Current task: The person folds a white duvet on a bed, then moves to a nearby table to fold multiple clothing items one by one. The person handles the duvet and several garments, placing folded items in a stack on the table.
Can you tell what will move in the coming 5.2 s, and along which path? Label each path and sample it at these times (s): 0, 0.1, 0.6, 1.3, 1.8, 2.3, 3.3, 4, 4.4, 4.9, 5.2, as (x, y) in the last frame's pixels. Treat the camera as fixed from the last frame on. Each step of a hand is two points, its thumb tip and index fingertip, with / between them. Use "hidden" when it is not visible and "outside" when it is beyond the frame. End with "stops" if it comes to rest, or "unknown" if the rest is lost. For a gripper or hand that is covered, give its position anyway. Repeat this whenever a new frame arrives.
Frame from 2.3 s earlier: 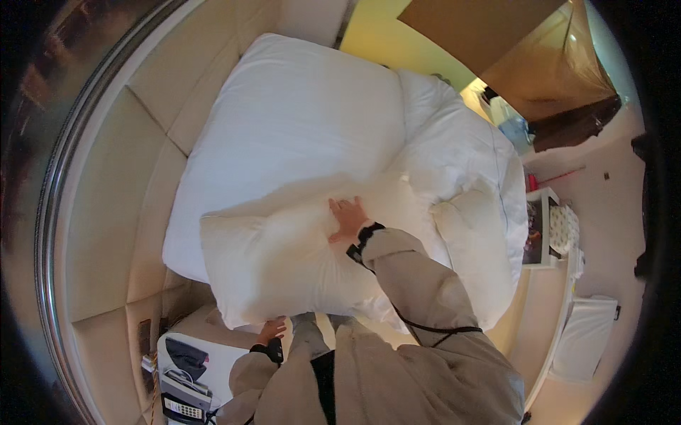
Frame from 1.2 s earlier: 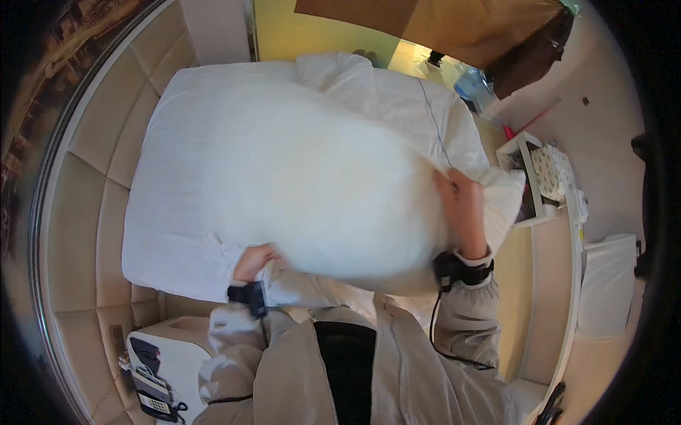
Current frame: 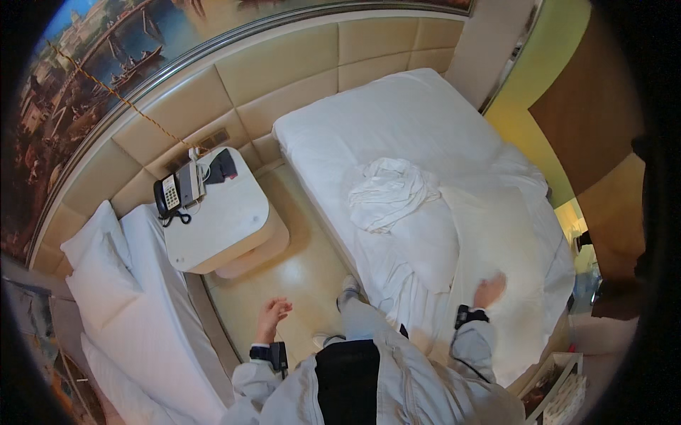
crumpled white pillowcase: (392, 199) (392, 199) (392, 199) (364, 217) (184, 361) (165, 385) (118, 359) (133, 389) (141, 412) (145, 418) (150, 422)
pillow with cream insert: (103, 285) (103, 285) (103, 285) (103, 285) (103, 285) (103, 285) (103, 285) (115, 339) (141, 353) (161, 346) (151, 359)
left hand: (282, 301)/(285, 299) (281, 305)/(285, 303) (242, 309)/(244, 306) (279, 353)/(281, 351) (209, 355)/(206, 346) (190, 363)/(187, 357) (148, 380)/(150, 376) (149, 400)/(152, 399) (148, 419)/(150, 417) (156, 423)/(157, 422) outside
right hand: (482, 279)/(495, 271) (448, 266)/(458, 251) (399, 216)/(405, 193) (356, 221)/(360, 218) (234, 367)/(238, 362) (174, 363)/(173, 360) (115, 234)/(124, 229) (138, 339)/(136, 335) (171, 347)/(168, 344) (200, 324)/(202, 317) (155, 346)/(154, 342)

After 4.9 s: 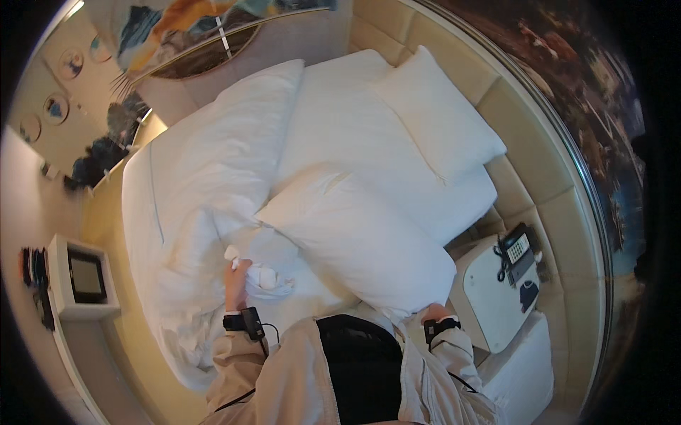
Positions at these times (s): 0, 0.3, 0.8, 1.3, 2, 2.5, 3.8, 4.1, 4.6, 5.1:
crumpled white pillowcase: (266, 266) (272, 288) (228, 314) hidden hidden hidden hidden hidden hidden hidden
pillow with cream insert: (360, 239) (346, 232) (337, 240) (347, 238) (263, 226) (263, 232) (323, 265) (334, 282) (338, 273) (331, 266)
white pillowcase: hidden hidden (317, 229) (318, 220) (240, 216) (247, 220) (310, 219) (321, 231) (332, 193) (302, 198)
left hand: (247, 262)/(247, 259) (249, 294)/(242, 284) (201, 318)/(193, 313) (318, 245)/(304, 227) (286, 265)/(290, 256) (309, 294)/(313, 289) (264, 256)/(258, 256) (308, 297)/(306, 243) (309, 203)/(314, 169) (277, 203)/(277, 182)
right hand: (420, 320)/(423, 315) (379, 253)/(379, 248) (329, 225)/(335, 219) (355, 268)/(361, 268) (298, 265)/(294, 253) (301, 282)/(285, 259) (367, 310)/(357, 303) (374, 310)/(363, 303) (373, 313)/(363, 305) (375, 318)/(368, 313)

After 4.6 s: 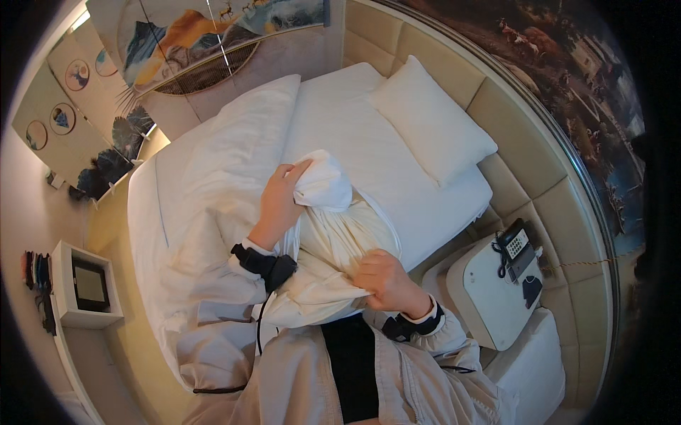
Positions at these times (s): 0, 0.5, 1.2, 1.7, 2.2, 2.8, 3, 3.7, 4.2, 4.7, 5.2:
pillow with cream insert: (332, 258) (326, 255) (326, 267) (336, 257) (334, 227) (323, 186) (329, 186) (313, 251) (299, 274) (309, 272) (297, 264)
white pillowcase: (325, 184) (299, 194) (276, 230) (287, 241) (274, 223) (360, 225) (373, 238) (364, 221) (343, 224) (354, 226) (330, 205)
left hand: (304, 195)/(307, 162) (276, 200)/(276, 180) (276, 232)/(272, 228) (297, 267)/(287, 242) (296, 287)/(287, 238) (323, 204)/(315, 188) (313, 192)/(310, 178) (298, 313)/(305, 304) (225, 268)/(229, 251) (298, 215)/(296, 193) (331, 290)/(342, 270)
right hand: (367, 294)/(355, 285) (369, 300)/(361, 294) (384, 299)/(366, 289) (395, 279)/(380, 271) (407, 224)/(401, 227) (329, 250)/(329, 237) (326, 262)/(327, 258) (360, 227)/(363, 206) (348, 244)/(346, 244) (364, 242)/(358, 250) (368, 269)/(369, 257)

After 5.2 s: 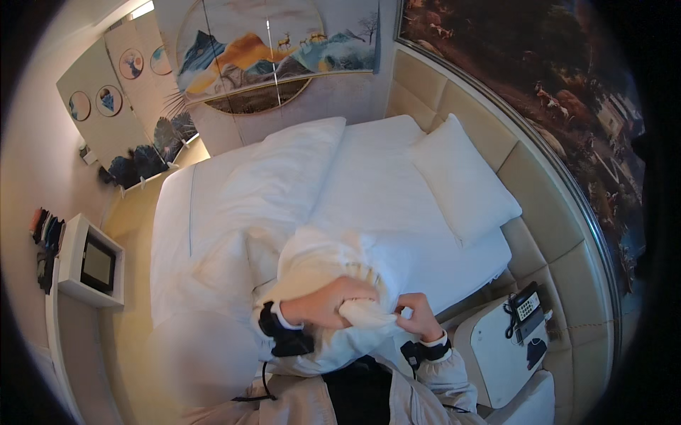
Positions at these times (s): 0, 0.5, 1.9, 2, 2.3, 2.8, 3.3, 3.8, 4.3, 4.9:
pillow with cream insert: (330, 297) (340, 308) (361, 303) (356, 301) (320, 292) (303, 299) (306, 316) (338, 324) (355, 317) (346, 310)
white pillowcase: (367, 250) (338, 263) (384, 255) (385, 252) (364, 272) (358, 260) (351, 272) (370, 273) (408, 265) (412, 265)
left hand: (360, 324)/(374, 308) (349, 362)/(362, 350) (356, 271)/(371, 260) (356, 285)/(375, 277) (336, 357)/(349, 356) (301, 367)/(319, 362) (306, 288)/(284, 281) (328, 317)/(323, 314) (349, 363)/(338, 361) (264, 321)/(263, 315)
right hand: (390, 313)/(393, 302) (387, 277)/(389, 258) (389, 308)/(384, 306) (385, 320)/(382, 319) (380, 313)/(394, 288) (382, 286)/(386, 278) (376, 309)/(375, 304) (378, 317)/(390, 285) (433, 281)/(433, 262) (435, 274)/(438, 273)

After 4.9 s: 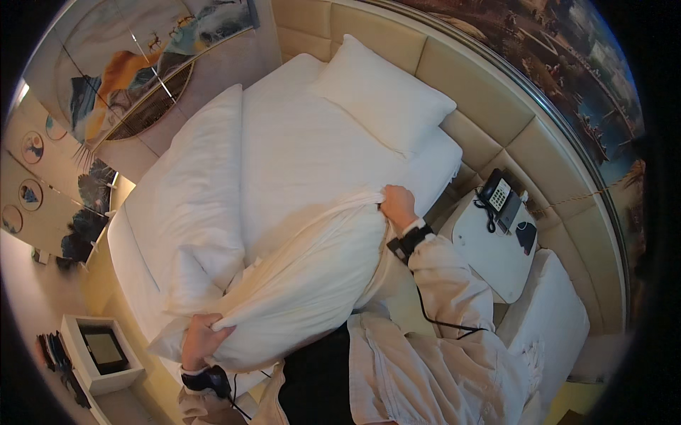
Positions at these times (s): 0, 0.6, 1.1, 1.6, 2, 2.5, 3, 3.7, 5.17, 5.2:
pillow with cream insert: (298, 287) (276, 286) (276, 288) (293, 288) (313, 273) (181, 224) (176, 261) (200, 251) stops
white pillowcase: (356, 202) (341, 223) (342, 238) (345, 222) (413, 240) (376, 257) (351, 263) (324, 240) (288, 274) (285, 275)
left hand: (234, 330)/(230, 324) (350, 265)/(331, 242) (353, 275)/(345, 269) (337, 292)/(328, 289) (241, 306)/(238, 302) (91, 256)/(97, 244) (127, 292)/(118, 287) (286, 262)/(288, 248) (214, 288)/(208, 275) (222, 285)/(218, 272)
right hand: (384, 202)/(387, 200) (350, 237)/(354, 235) (369, 245)/(367, 229) (378, 220)/(381, 213) (432, 234)/(438, 233) (396, 256)/(404, 254) (367, 263)/(376, 257) (334, 245)/(335, 229) (395, 222)/(389, 222) (386, 231)/(381, 229)

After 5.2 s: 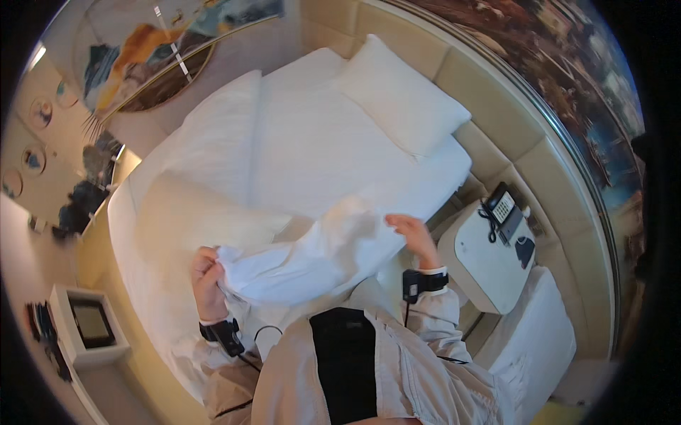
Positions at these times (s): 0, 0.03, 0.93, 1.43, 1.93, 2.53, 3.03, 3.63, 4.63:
white pillowcase: (298, 260) (294, 262) (302, 258) (309, 247) stops
white pillow: (402, 97) (402, 97) (402, 97) (402, 97) (401, 94) (405, 93) (390, 85) (409, 170) (421, 221)
left hand: (224, 269)/(219, 254) (232, 266)/(229, 253) (278, 274)/(279, 273) (313, 277)/(310, 279) (321, 285)/(317, 288) (325, 294)/(322, 298) (332, 248)/(329, 250) (324, 225)/(321, 218) (367, 214)/(361, 214)
right hand: (406, 219)/(399, 219) (397, 227)/(391, 225) (431, 185)/(429, 183) (454, 138)/(454, 141) (451, 119)/(448, 122) (452, 122)/(448, 124) (414, 143)/(415, 140) (474, 254)/(474, 247) (451, 270)/(455, 277)

